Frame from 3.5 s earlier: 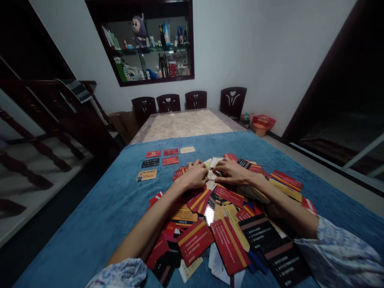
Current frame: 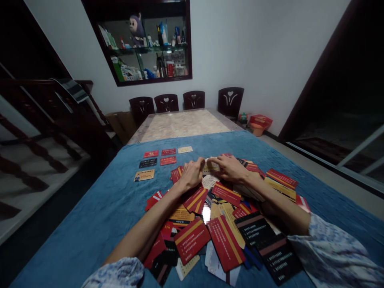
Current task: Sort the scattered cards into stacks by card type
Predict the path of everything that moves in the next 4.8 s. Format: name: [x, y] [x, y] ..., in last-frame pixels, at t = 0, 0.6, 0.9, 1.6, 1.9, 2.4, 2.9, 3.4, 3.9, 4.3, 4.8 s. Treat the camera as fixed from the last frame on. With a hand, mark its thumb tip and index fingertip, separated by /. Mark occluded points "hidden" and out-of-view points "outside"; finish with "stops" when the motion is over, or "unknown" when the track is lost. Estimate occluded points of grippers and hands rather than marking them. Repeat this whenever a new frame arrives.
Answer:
cream card: [211, 166] [208, 165] [207, 164] [197, 155] [191, 150] [186, 148] stops
left hand: [198, 171]/[204, 164] [201, 172]/[203, 163] [200, 172]/[202, 164] [191, 161]/[191, 158] [186, 157]/[186, 154] [181, 154]/[182, 152] [179, 155]/[181, 153] [180, 155]/[181, 153] [180, 151]/[181, 152] [185, 153]/[188, 149] [208, 158]/[213, 154]
right hand: [215, 172]/[207, 161] [214, 172]/[209, 160] [213, 171]/[210, 161] [204, 161]/[202, 155] [199, 155]/[198, 152] [193, 152]/[192, 149] [191, 152]/[189, 150] [190, 153]/[189, 150] [192, 150]/[189, 146] [209, 147]/[206, 146] [232, 154]/[227, 154]

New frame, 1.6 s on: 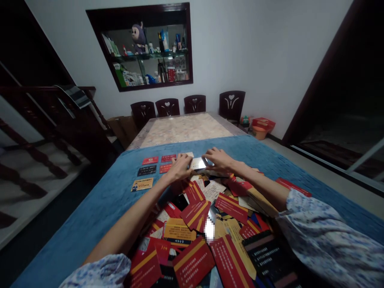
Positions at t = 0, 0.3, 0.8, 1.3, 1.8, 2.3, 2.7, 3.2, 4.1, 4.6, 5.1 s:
cream card: [199, 163] [192, 157] [187, 155] stops
left hand: [192, 169]/[193, 165] [187, 164]/[187, 161] [182, 160]/[183, 159] [180, 161]/[182, 159] [181, 161]/[182, 159] [181, 157]/[182, 158] [186, 159]/[190, 155] [210, 166]/[215, 161] [245, 179]/[240, 176] [239, 174]/[238, 175] [233, 169]/[236, 166]
right hand: [206, 168]/[204, 162] [200, 162]/[200, 159] [194, 158]/[193, 156] [192, 158]/[190, 156] [191, 159]/[190, 155] [193, 156]/[191, 152] [211, 154]/[208, 152] [236, 161]/[230, 161] unknown

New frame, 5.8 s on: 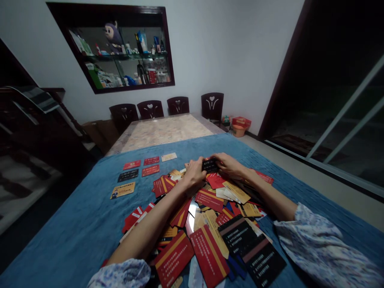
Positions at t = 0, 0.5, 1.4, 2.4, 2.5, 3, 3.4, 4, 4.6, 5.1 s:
black card with white text: [210, 166] [207, 165] [197, 171] [155, 175] [152, 175] [131, 175] [128, 176] stops
left hand: [203, 171]/[205, 163] [200, 172]/[201, 164] [191, 179]/[191, 171] [149, 183]/[154, 172] [146, 183]/[151, 173] [127, 184]/[132, 174] [121, 184]/[128, 176] [120, 184]/[127, 180] [119, 184]/[126, 180] [118, 182]/[126, 177]
right hand: [218, 163]/[209, 160] [211, 172]/[205, 160] [205, 177]/[199, 166] [164, 180]/[164, 170] [161, 180]/[161, 170] [141, 181]/[143, 172] [137, 181]/[138, 173] stops

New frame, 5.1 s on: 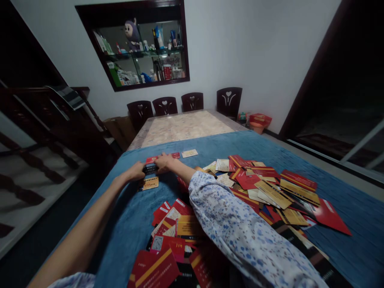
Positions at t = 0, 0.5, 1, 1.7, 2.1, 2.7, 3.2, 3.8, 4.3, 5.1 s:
yellow card: hidden hidden hidden [268, 187] [268, 187] [265, 186] [266, 184] [262, 185] [256, 180] [255, 177]
left hand: [141, 175]/[147, 170] [160, 166]/[162, 163] [201, 173]/[205, 168] [257, 190]/[261, 188] [259, 196]/[262, 194] [275, 202]/[262, 193] [279, 203]/[261, 188] [260, 198]/[257, 197] [239, 182]/[245, 185] [239, 182]/[248, 171]
right hand: [158, 174]/[157, 166] [179, 162]/[177, 162] [230, 161]/[230, 163] [269, 179]/[263, 178] [275, 184]/[259, 181] [265, 188]/[263, 184] [264, 187]/[258, 183] [265, 186]/[254, 182] [263, 178]/[257, 177] [262, 180]/[252, 168]

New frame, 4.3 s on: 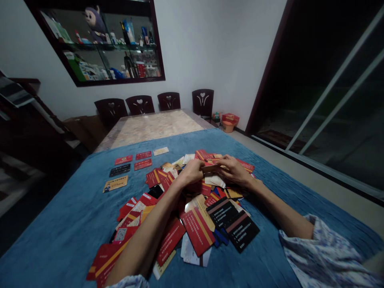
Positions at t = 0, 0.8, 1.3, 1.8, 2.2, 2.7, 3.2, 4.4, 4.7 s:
yellow card: [211, 170] [211, 168] [208, 167] [205, 164] [190, 162] [164, 166] [133, 174] [118, 185] [117, 185]
left hand: [199, 173]/[203, 175] [199, 173]/[206, 164] [199, 173]/[205, 165] [201, 173]/[201, 160] [187, 173]/[186, 161] [158, 175]/[160, 164] [123, 185]/[130, 173] [105, 196]/[117, 185] [104, 196]/[117, 186]
right hand: [216, 168]/[213, 168] [217, 170]/[210, 161] [215, 171]/[209, 161] [208, 169]/[206, 158] [196, 167]/[193, 156] [171, 172]/[167, 160] [142, 180]/[138, 168] [124, 190]/[126, 185] [125, 187]/[125, 185]

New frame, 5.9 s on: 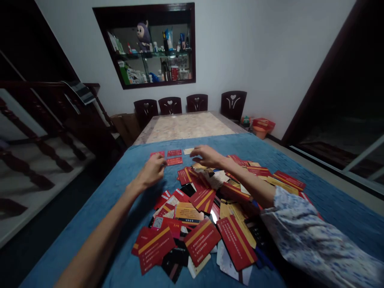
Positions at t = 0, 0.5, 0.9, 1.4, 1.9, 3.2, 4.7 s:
left hand: [164, 166]/[168, 168] [209, 166]/[210, 167] [225, 165]/[220, 165] [224, 168]/[216, 167] [221, 169]/[217, 168] [208, 161]/[215, 159] [209, 159]/[214, 158]
right hand: [194, 159]/[189, 159] [227, 158]/[221, 159] [229, 164]/[221, 162] [224, 165]/[221, 165] [224, 165]/[219, 164] [226, 160]/[221, 157] [224, 151]/[223, 151]

